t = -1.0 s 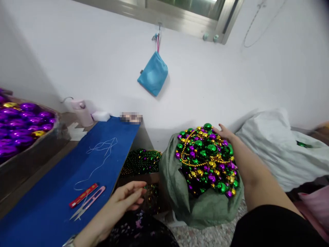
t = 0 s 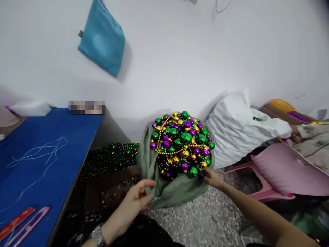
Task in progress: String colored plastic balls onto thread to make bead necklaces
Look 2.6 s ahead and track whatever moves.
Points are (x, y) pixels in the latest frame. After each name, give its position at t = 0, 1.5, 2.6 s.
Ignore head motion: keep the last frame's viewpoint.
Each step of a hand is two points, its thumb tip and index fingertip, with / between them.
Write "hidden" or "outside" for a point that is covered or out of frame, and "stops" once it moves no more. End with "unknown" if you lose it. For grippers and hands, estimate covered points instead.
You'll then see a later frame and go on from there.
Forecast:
heap of multicolored bead necklaces: (182, 144) (182, 144) (184, 151)
left hand: (156, 195)/(157, 186) (163, 195)/(166, 178) (156, 176)/(158, 164)
right hand: (200, 169)/(199, 167) (219, 146)/(218, 144) (199, 180)/(187, 168)

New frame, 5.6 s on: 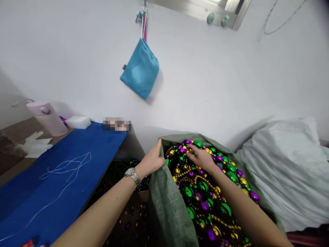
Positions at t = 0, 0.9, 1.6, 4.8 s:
green woven sack: (198, 199) (191, 175) (192, 174) hidden
heap of multicolored bead necklaces: (208, 192) hidden (203, 180) hidden
left hand: (161, 160)/(161, 140) (161, 173)/(171, 151) (164, 178)/(175, 154) unknown

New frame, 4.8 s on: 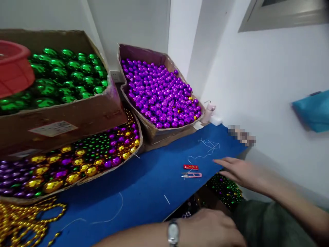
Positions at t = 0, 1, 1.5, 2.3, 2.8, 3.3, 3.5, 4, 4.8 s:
white thread: hidden hidden (174, 140) (173, 158) (156, 170) (140, 158) (156, 172) (152, 174) (148, 173)
right hand: (214, 169)/(207, 162) (183, 174)/(182, 171) (137, 177)/(135, 175) (159, 168)/(155, 165) (135, 187)/(129, 179) (124, 191)/(123, 188) (119, 195)/(121, 193) (118, 195)/(117, 191) (110, 191)/(110, 198)

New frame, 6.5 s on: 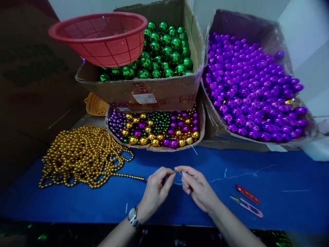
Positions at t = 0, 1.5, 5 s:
left hand: (173, 176)/(175, 177) (176, 180)/(179, 182) (110, 162)/(107, 157)

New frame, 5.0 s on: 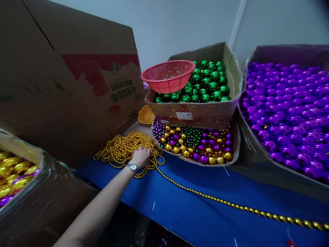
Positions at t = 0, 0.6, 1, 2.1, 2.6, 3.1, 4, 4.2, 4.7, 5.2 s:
white thread: hidden hidden (307, 225) (305, 225) (273, 224) stops
left hand: (150, 158)/(149, 154) (115, 127)/(111, 120) (184, 144)/(186, 142) (242, 185)/(238, 192) (207, 174)/(206, 176) unknown

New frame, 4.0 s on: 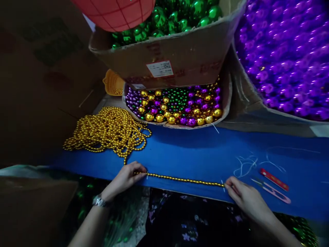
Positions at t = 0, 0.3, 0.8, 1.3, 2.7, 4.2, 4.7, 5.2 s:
white thread: (248, 165) (248, 165) (248, 165) (248, 165) hidden hidden (283, 177) (326, 231)
left hand: (146, 172)/(147, 173) (145, 173)/(146, 174) (144, 172)/(145, 173) (170, 148)/(170, 152) (158, 143)/(153, 147) (157, 143)/(154, 144) (282, 179)/(279, 194) (299, 207)/(287, 207)
right hand: (227, 185)/(228, 189) (226, 187)/(227, 190) (226, 184)/(228, 189) (225, 145)/(219, 141) (258, 180)/(252, 173) (230, 148)/(232, 146) (258, 221)/(260, 217) outside

